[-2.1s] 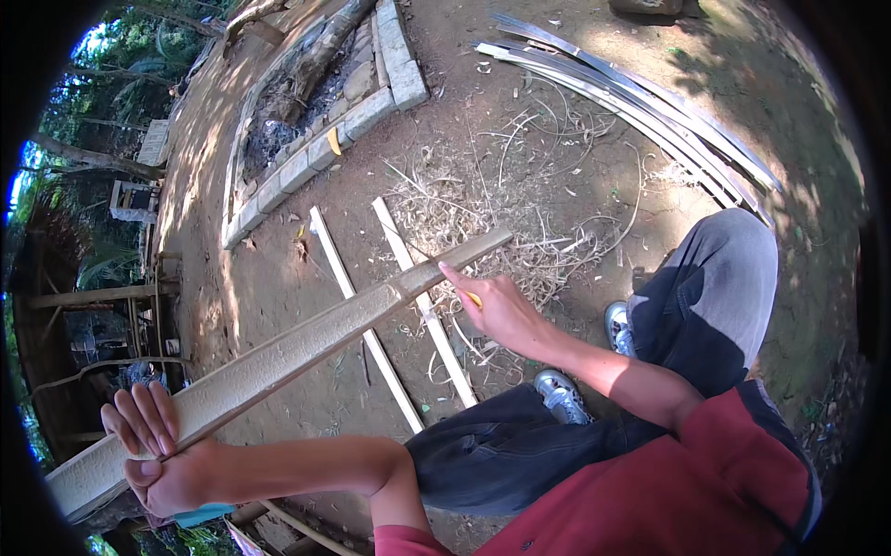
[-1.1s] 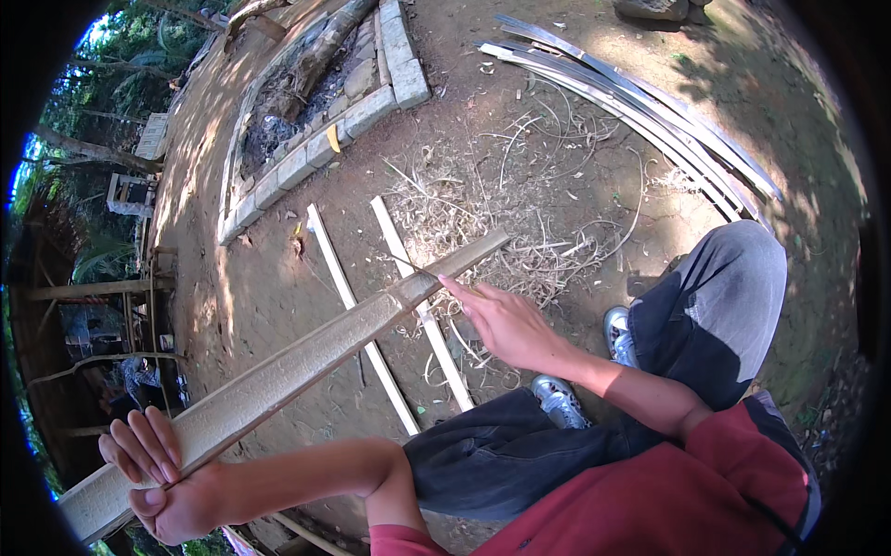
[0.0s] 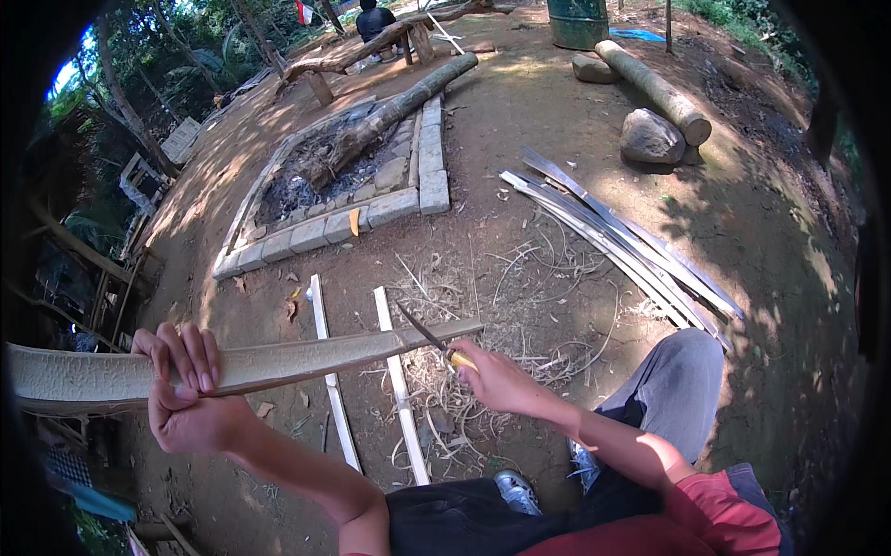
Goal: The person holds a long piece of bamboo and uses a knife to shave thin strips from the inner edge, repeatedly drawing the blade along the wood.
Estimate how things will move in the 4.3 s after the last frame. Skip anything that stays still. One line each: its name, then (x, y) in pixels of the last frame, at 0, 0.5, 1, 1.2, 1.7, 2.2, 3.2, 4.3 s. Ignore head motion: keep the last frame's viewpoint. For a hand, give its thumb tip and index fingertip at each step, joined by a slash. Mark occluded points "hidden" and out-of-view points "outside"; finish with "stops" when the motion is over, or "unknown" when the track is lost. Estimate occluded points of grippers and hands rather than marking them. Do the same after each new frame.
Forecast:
long split bamboo slat: (265, 366) (307, 371) (326, 366) (323, 366) (329, 365) (321, 367) (315, 372) (315, 374)
knife with yellow handle: (445, 350) (445, 355) (441, 348) (455, 342) (429, 340) (440, 338) (436, 344) (448, 342)
left hand: (178, 385)/(161, 367) (176, 416)/(152, 389) (182, 422)/(153, 395) (180, 420)/(151, 391) (196, 432)/(158, 403) (199, 446)/(165, 403) (211, 432)/(175, 398) (203, 433)/(168, 402)
right hand: (465, 366)/(457, 344) (460, 391)/(446, 358) (463, 384)/(453, 351) (470, 377)/(460, 348) (455, 372)/(445, 338) stops

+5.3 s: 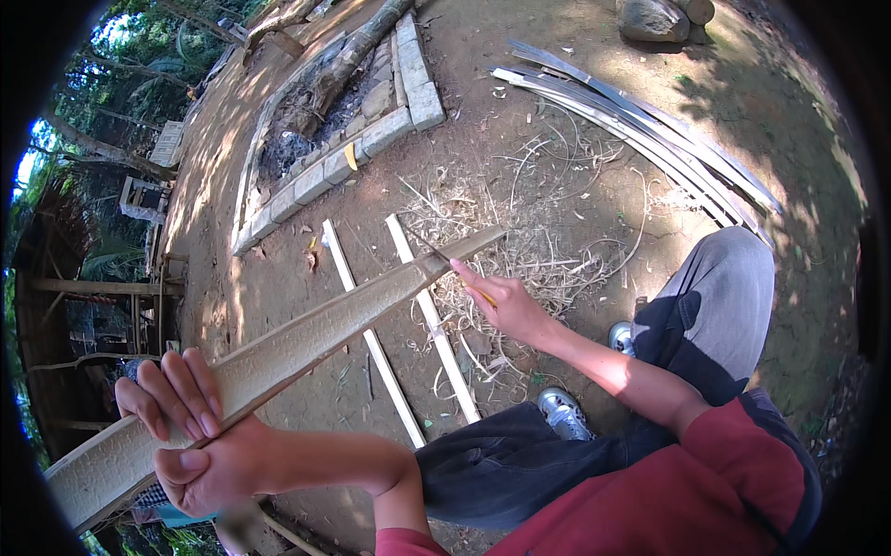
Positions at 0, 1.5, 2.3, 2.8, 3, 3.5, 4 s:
long split bamboo slat: (285, 353) (302, 338) (304, 343) (296, 344) (294, 341) (302, 329) (296, 333)
knife with yellow handle: (454, 264) (496, 252) (457, 254) (483, 261) (503, 259) (505, 254) (489, 249)
left hand: (188, 447)/(157, 427) (177, 450)/(147, 423) (188, 459)/(152, 430) (179, 450)/(151, 423) (175, 446)/(145, 418) (166, 440)/(142, 415) (168, 437)/(143, 415)
right hand: (479, 285)/(465, 256) (512, 279)/(499, 253) (480, 273)/(463, 252) (496, 277)/(484, 249) (518, 282)/(508, 257) (521, 270)/(526, 253) (511, 269)/(502, 260)

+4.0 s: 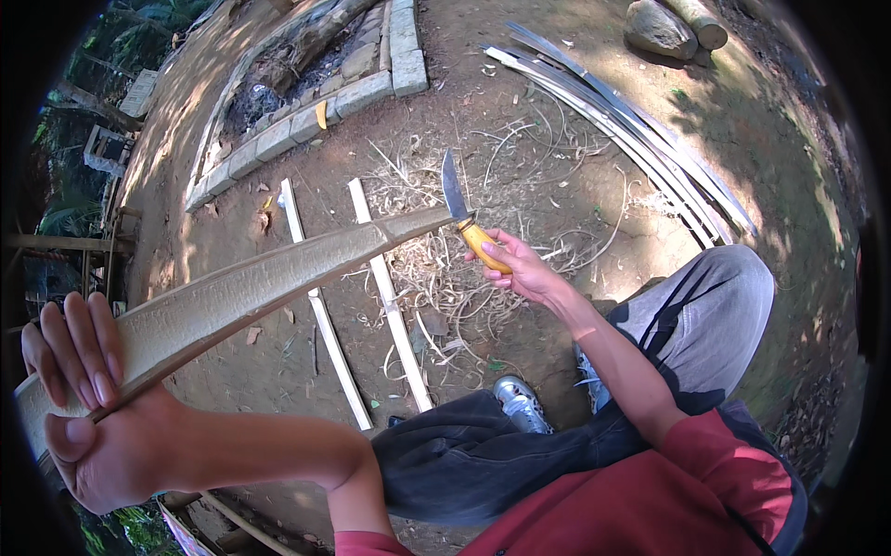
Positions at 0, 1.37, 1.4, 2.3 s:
knife with yellow handle: (464, 222) (460, 238) (453, 240) (434, 225)
left hand: (87, 426)/(61, 393) (96, 454)/(68, 399) (97, 455)/(68, 402) (89, 425)/(66, 392)
right hand: (486, 246)/(475, 235) (472, 259)/(471, 237) (467, 260)/(464, 237) (447, 241)/(439, 220)

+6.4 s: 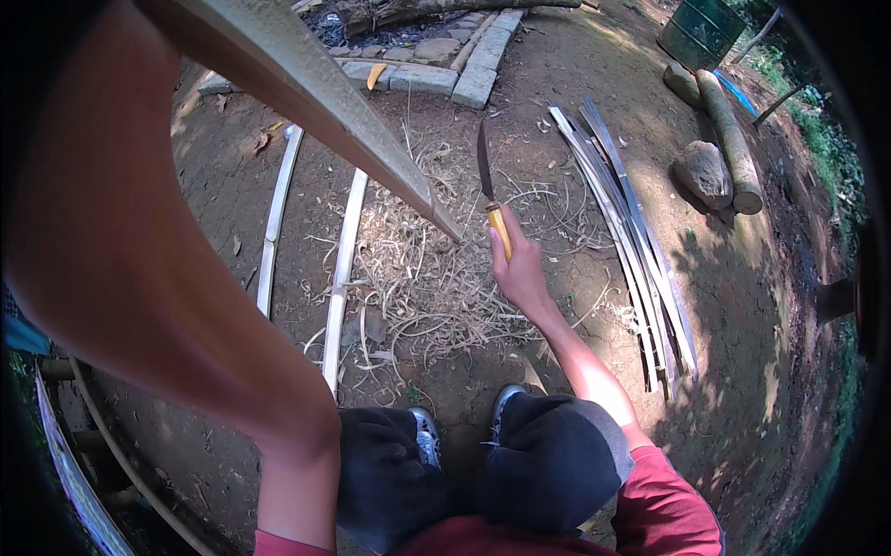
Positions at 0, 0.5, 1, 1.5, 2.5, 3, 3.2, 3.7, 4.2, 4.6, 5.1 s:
long split bamboo slat: hidden hidden (509, 30) (398, 94) hidden hidden hidden (264, 110) (206, 135) (218, 138) (239, 148)
knife with yellow handle: (491, 206) (489, 207) (497, 252) (482, 223) (485, 250) (491, 251) (493, 230) (537, 205) (465, 208) (436, 214) (408, 226)
right hand: (492, 246)/(501, 216) (490, 243)/(495, 223) (488, 256)/(493, 240) (483, 247)/(490, 232) (483, 267)/(492, 265) (485, 256)/(493, 253) (494, 250)/(501, 250) (547, 229)/(537, 233) (486, 247)/(496, 219) (447, 246)/(460, 220) (422, 271)/(420, 230)

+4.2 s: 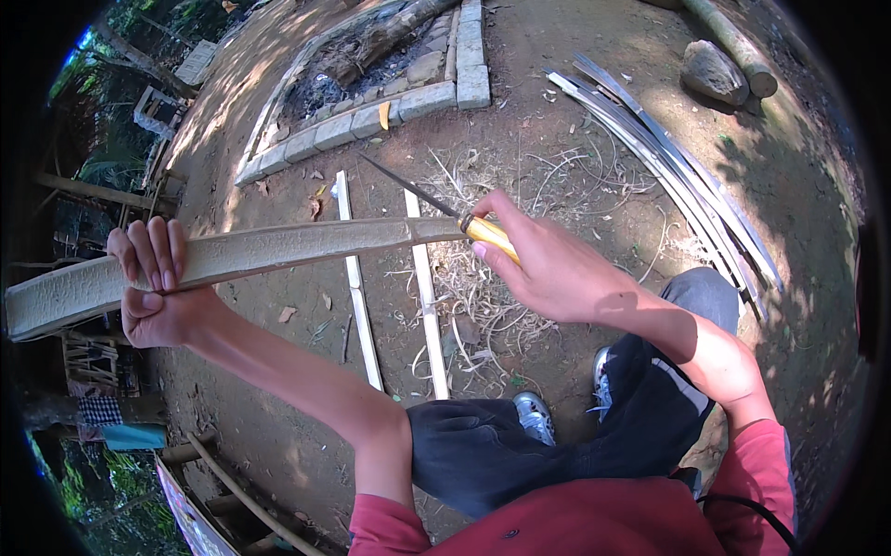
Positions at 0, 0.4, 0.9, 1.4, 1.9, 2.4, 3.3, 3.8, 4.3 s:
long split bamboo slat: (265, 250) (274, 250) (291, 248) (290, 253) (292, 257) (246, 270) (259, 233) (248, 245) (240, 242)
knife with yellow handle: (464, 222) (453, 231) (440, 248) (440, 256) (425, 253) (432, 245) (445, 227) (426, 233) (422, 231)
left hand: (149, 301)/(130, 276) (140, 304)/(125, 279) (130, 302)/(119, 284) (131, 307)/(122, 292) (129, 302)/(125, 297) (146, 277)/(141, 291) (177, 242)/(161, 251) (192, 237)/(173, 254) (193, 239)/(178, 259)
right hand: (489, 245)/(492, 219) (471, 252)/(475, 227) (463, 277)/(451, 246) (470, 285)/(455, 256) (462, 287)/(437, 256) (453, 270)/(441, 242) (460, 251)/(447, 223) (447, 253)/(438, 227) (444, 259)/(427, 218)

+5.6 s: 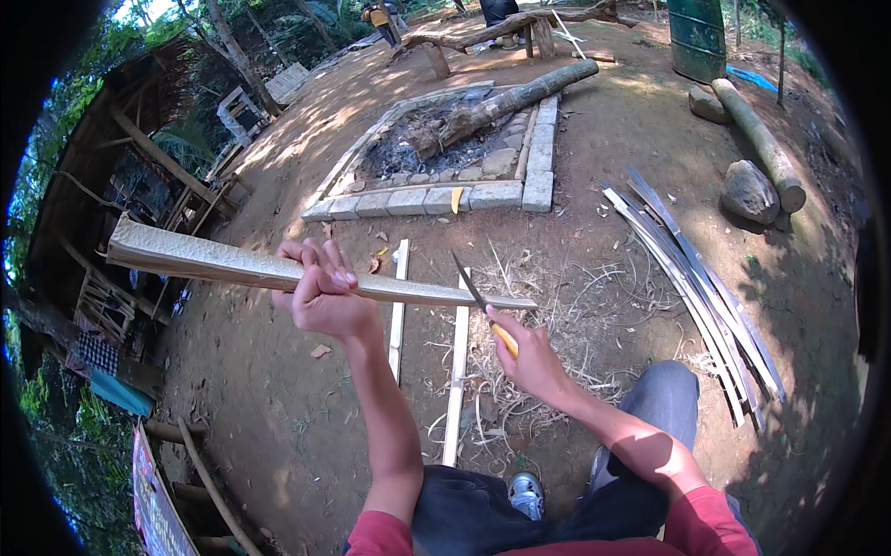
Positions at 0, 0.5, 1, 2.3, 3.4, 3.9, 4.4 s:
long split bamboo slat: (365, 286) (376, 289) (364, 293) (377, 293) (381, 295) (393, 291) (384, 299)
knife with yellow handle: (490, 317) (503, 313) (481, 319) (496, 319) (494, 322) (510, 321) (506, 327)
left hand: (313, 257)/(307, 266) (319, 267)/(310, 273) (328, 279)/(311, 279) (315, 265)/(309, 267) (338, 269)/(330, 277) (357, 276)/(337, 276) (351, 280)/(335, 275)
right hand: (498, 332)/(490, 304) (508, 338)/(501, 315) (498, 340)/(490, 313) (508, 342)/(501, 319) (504, 344)/(500, 318) (511, 342)/(509, 317) (515, 342)/(512, 317)

